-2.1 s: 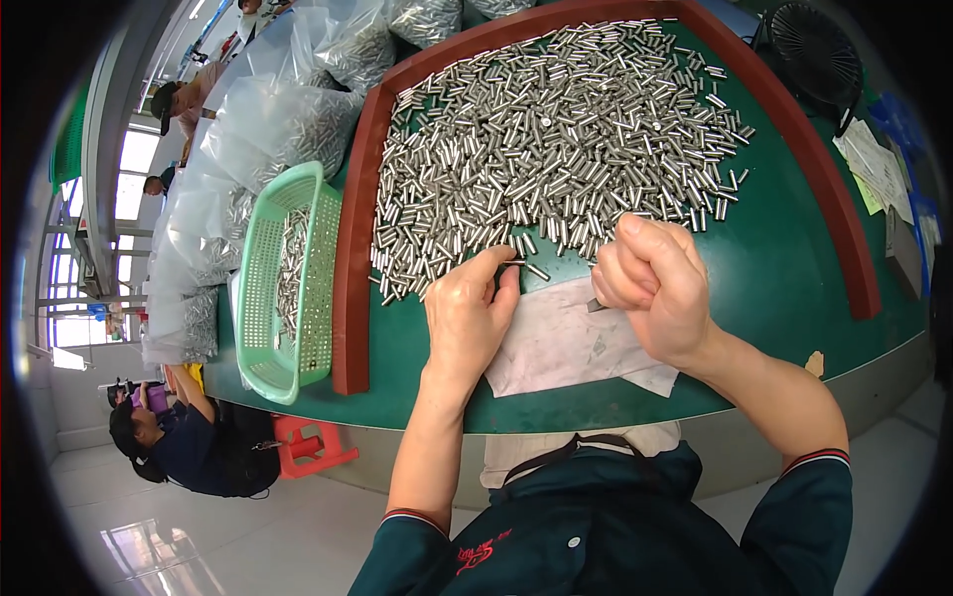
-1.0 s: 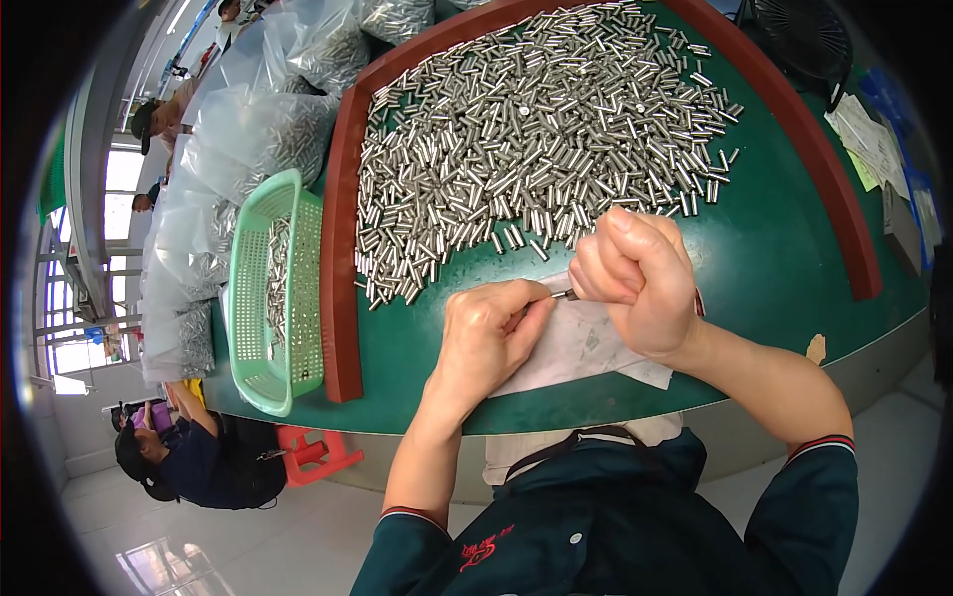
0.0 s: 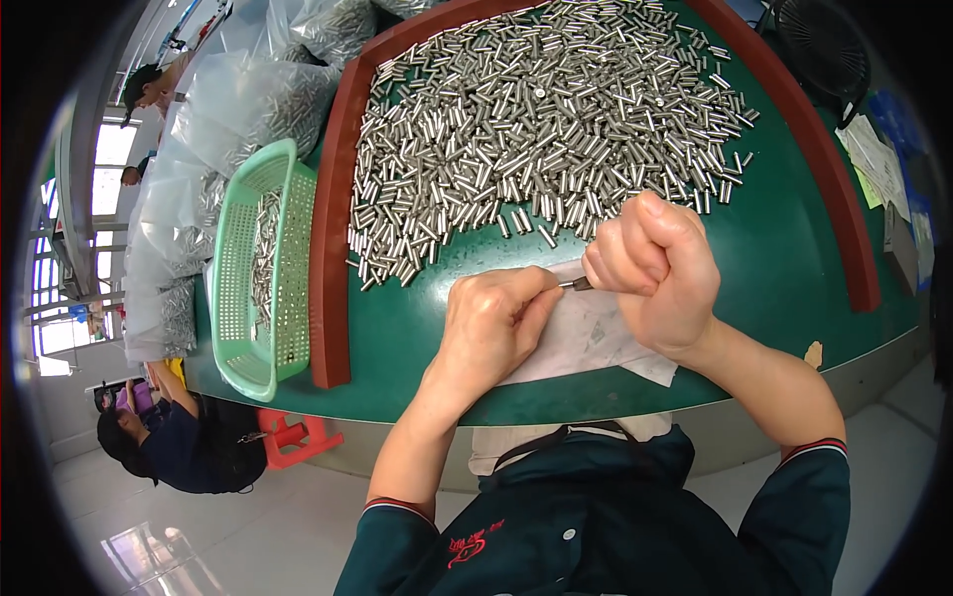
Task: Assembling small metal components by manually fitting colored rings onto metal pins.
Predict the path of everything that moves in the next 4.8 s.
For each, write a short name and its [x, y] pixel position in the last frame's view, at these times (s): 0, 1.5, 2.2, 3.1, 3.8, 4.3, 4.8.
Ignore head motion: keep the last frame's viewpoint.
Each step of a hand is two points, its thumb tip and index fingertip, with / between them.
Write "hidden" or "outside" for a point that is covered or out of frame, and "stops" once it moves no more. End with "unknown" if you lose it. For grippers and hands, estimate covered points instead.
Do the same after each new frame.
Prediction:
silver metal pin: [566, 283] hidden hidden [467, 241] hidden hidden hidden
silver metal pin: [546, 235] [546, 235] [546, 235] [546, 235] [508, 231] stops
left hand: [547, 294]/[544, 288] [530, 245]/[521, 226] [505, 234]/[507, 242] [457, 227]/[470, 220] [486, 228]/[499, 220] [506, 245]/[515, 226] [503, 241]/[518, 225]

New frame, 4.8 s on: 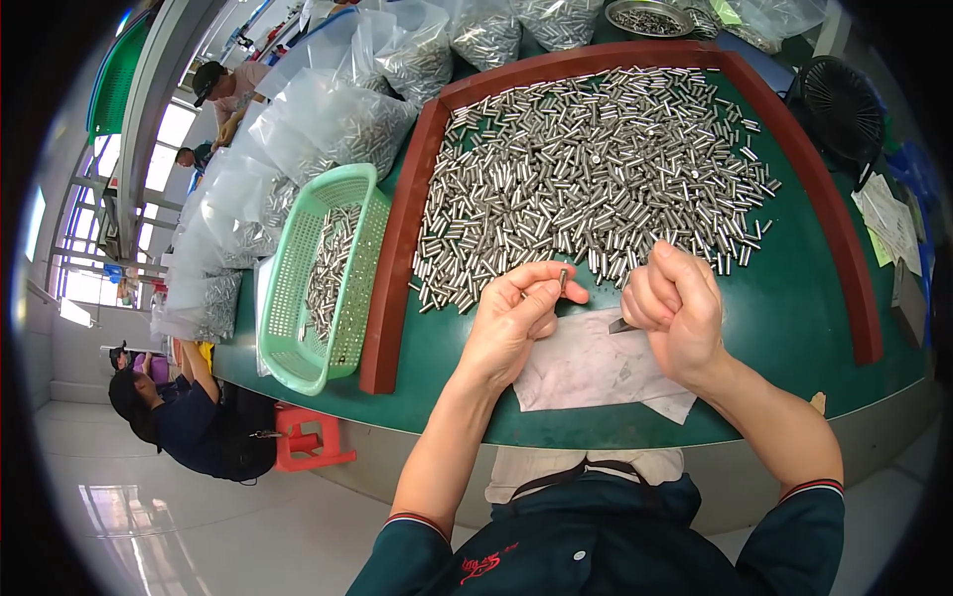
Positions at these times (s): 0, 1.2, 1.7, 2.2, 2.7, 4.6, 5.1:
silver metal pin: [563, 280] [602, 334] [602, 332] [548, 288] hidden hidden hidden
silver metal pin: hidden [554, 271] [554, 271] hidden hidden [601, 330] [552, 295]
left hand: [554, 284]/[567, 272] [583, 343]/[581, 340] [585, 341]/[580, 338] [533, 290]/[552, 271] [542, 287]/[536, 282] [577, 338]/[579, 337] [540, 300]/[536, 297]

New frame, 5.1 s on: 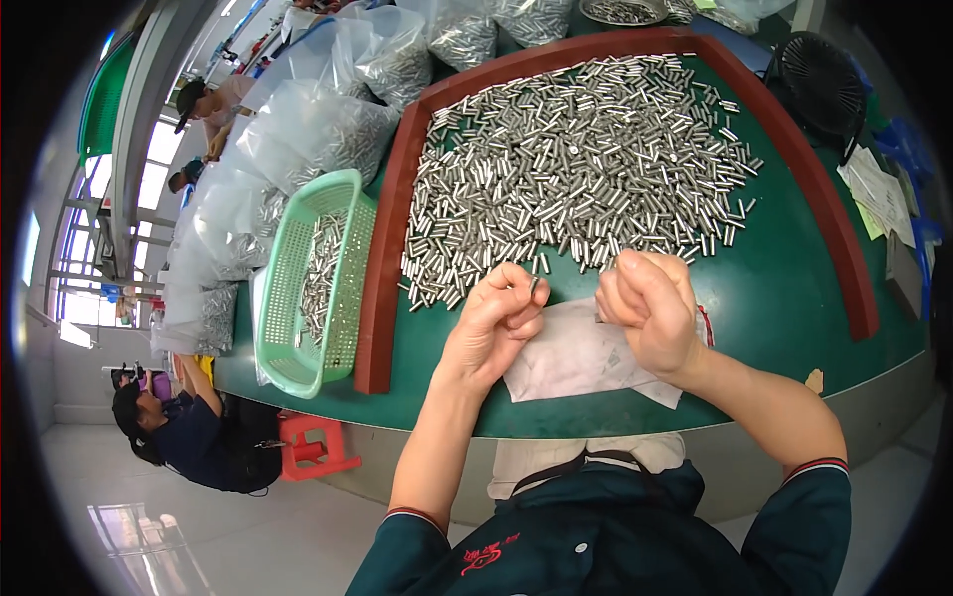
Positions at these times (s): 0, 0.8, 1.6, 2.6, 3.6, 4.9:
silver metal pin: [535, 264] [535, 264] [586, 316] [584, 315] hidden hidden
silver metal pin: [543, 262] [543, 262] [543, 262] [543, 262] [540, 260] [586, 310]
left hand: [522, 290]/[519, 288] [523, 270]/[520, 275] [563, 326]/[564, 321] [565, 322]/[559, 324] [526, 273]/[529, 258] [570, 320]/[561, 321]
right hand: [622, 257]/[645, 310] [625, 250]/[653, 304] [641, 244]/[660, 303] [633, 249]/[652, 309] [633, 243]/[656, 302] [645, 238]/[664, 298]

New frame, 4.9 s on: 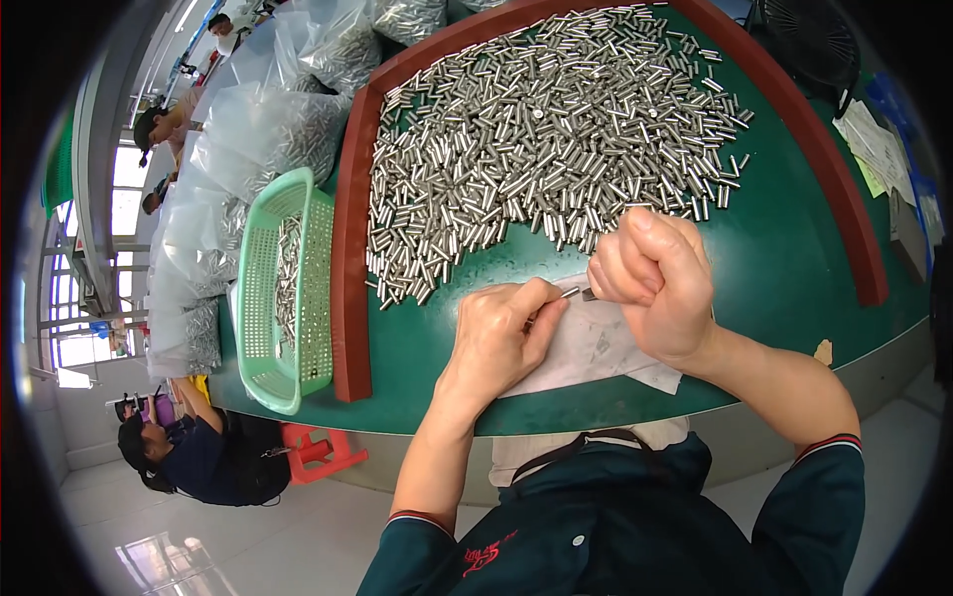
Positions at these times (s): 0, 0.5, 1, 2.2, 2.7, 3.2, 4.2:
silver metal pin: [570, 292] [571, 294] [573, 295] [499, 268] hidden hidden hidden
left hand: [553, 304]/[544, 306] [552, 306]/[546, 305] [552, 306]/[546, 308] [484, 269]/[484, 266] [411, 256]/[440, 258] [281, 283]/[256, 272] [545, 296]/[546, 285]

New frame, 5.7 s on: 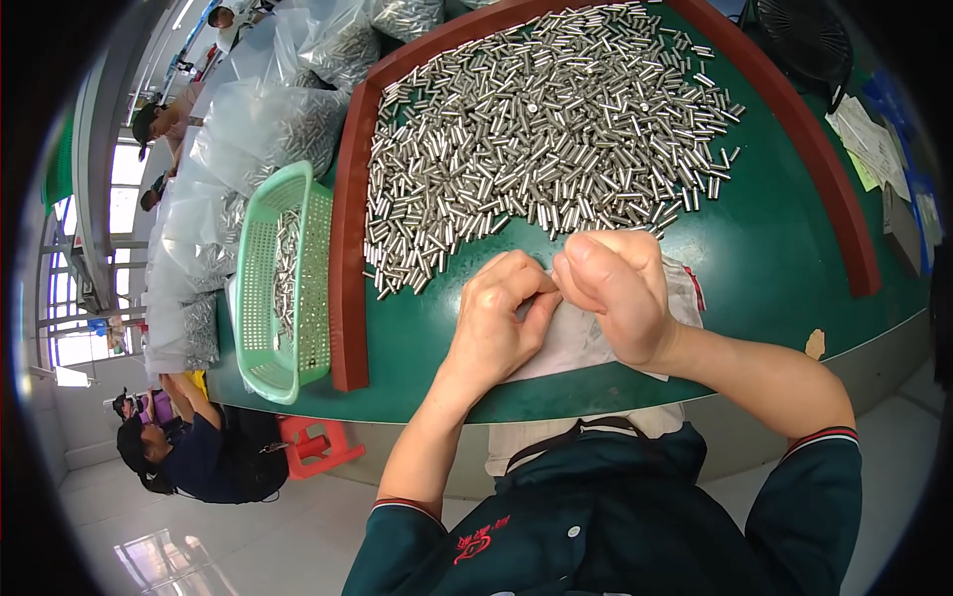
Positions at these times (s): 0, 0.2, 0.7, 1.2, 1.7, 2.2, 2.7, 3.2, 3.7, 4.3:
silver metal pin: hidden hidden hidden hidden [557, 273] [570, 289] [568, 289] [511, 257] [483, 241] hidden
left hand: [550, 294]/[546, 292] [550, 293]/[547, 291] [520, 273]/[523, 264] [463, 245]/[474, 241] [534, 281]/[531, 273] [546, 301]/[544, 295] [547, 300]/[545, 297] [503, 264]/[499, 265] [469, 243]/[487, 231] [501, 229]/[486, 227]
right hand: [571, 248]/[550, 296] [574, 242]/[599, 294] [592, 220]/[631, 278] [600, 214]/[636, 272] [606, 207]/[639, 269] [618, 205]/[646, 271] [599, 227]/[630, 287] [612, 222]/[643, 279] unknown

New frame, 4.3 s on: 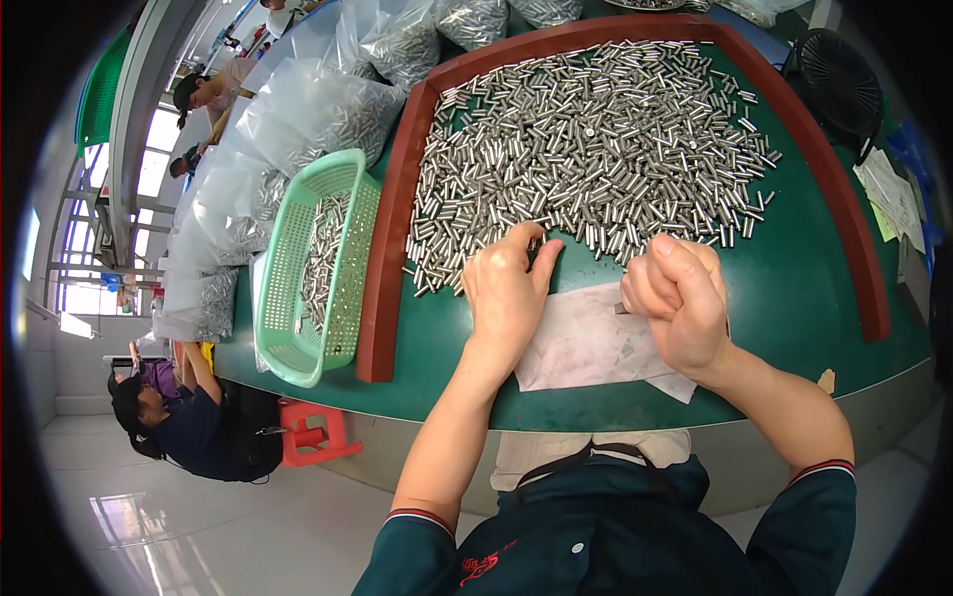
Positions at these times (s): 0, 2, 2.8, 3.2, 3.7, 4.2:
silver metal pin: hidden [607, 316] [602, 309] [552, 270] hidden hidden
silver metal pin: hidden hidden hidden hidden [542, 241] [608, 311]
left hand: [546, 244]/[532, 240] [593, 321]/[586, 320] [589, 312]/[579, 312] [540, 264]/[555, 249] [523, 245]/[523, 255] [583, 313]/[581, 307]

